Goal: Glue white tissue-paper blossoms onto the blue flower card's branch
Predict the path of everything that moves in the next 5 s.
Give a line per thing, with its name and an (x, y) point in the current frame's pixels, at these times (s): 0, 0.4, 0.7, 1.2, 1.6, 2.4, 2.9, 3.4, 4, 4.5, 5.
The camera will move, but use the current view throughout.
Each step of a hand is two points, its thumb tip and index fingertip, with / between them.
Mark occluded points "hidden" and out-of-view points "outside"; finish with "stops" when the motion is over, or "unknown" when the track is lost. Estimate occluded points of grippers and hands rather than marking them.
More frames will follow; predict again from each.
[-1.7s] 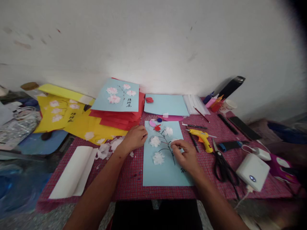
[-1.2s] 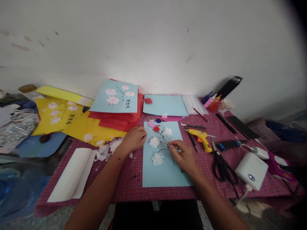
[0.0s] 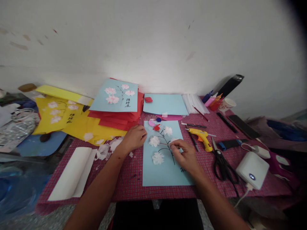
thin wooden paintbrush: (177, 146) (177, 146) (176, 147) (176, 146) (176, 147) (169, 149) (170, 150) (168, 149) (168, 150) (168, 151) (167, 152)
right hand: (173, 146)/(170, 148) (174, 146)/(172, 147) (173, 147)/(170, 148) (174, 147)/(171, 149) (173, 147)/(171, 149) (171, 149)/(167, 150) (170, 151)/(167, 152) (169, 151)/(165, 151) (169, 151)/(165, 151) (169, 152)/(165, 152) (167, 154)/(163, 153)

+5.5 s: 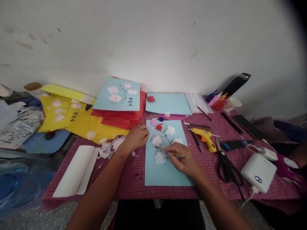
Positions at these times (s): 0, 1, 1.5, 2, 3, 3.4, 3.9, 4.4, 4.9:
thin wooden paintbrush: (170, 152) (169, 151) (169, 151) (169, 150) (168, 119) (168, 119) (172, 116) (188, 106) (178, 144)
right hand: (170, 153)/(166, 152) (169, 153)/(165, 152) (169, 152)/(164, 150) (168, 151)/(164, 149) (169, 120)/(166, 120) (169, 120)/(166, 119) (170, 116)/(168, 116) (187, 106)/(185, 104) (175, 145)/(172, 144)

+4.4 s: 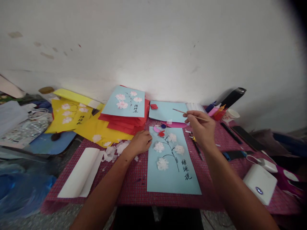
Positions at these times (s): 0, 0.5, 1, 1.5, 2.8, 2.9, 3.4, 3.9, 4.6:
thin wooden paintbrush: (190, 115) (180, 151) (176, 151) stops
right hand: (190, 115)/(187, 113) (177, 151)/(174, 150) (174, 152)/(171, 150) (175, 151)/(172, 149) (178, 153)/(175, 153) (177, 153)/(174, 153) stops

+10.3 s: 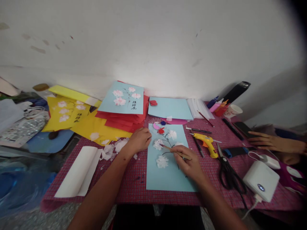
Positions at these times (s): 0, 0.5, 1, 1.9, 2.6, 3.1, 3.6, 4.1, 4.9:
thin wooden paintbrush: (176, 152) (177, 152) (188, 146) (177, 148) (171, 123) (177, 120) (181, 118) (178, 125) (173, 131)
left hand: (151, 138)/(149, 141) (150, 138)/(149, 141) (150, 139)/(149, 141) (150, 139)/(149, 141) (150, 139)/(149, 141) (150, 139)/(150, 141) (150, 139)/(149, 140) (153, 133)/(154, 131) (155, 133)/(154, 135)
right hand: (176, 154)/(172, 152) (176, 154)/(172, 152) (188, 149)/(186, 146) (176, 150)/(172, 148) (171, 124)/(169, 125) (174, 120)/(173, 120) (182, 116)/(181, 117) (182, 122)/(180, 123) (179, 130)/(177, 130)

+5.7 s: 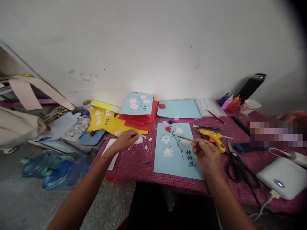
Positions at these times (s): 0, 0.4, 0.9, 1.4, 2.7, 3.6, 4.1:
left hand: (139, 136)/(137, 140) (149, 140)/(146, 143) (157, 152)/(155, 155) (129, 132)/(129, 138) (133, 132)/(131, 136) (142, 134)/(141, 139) (147, 132)/(147, 132)

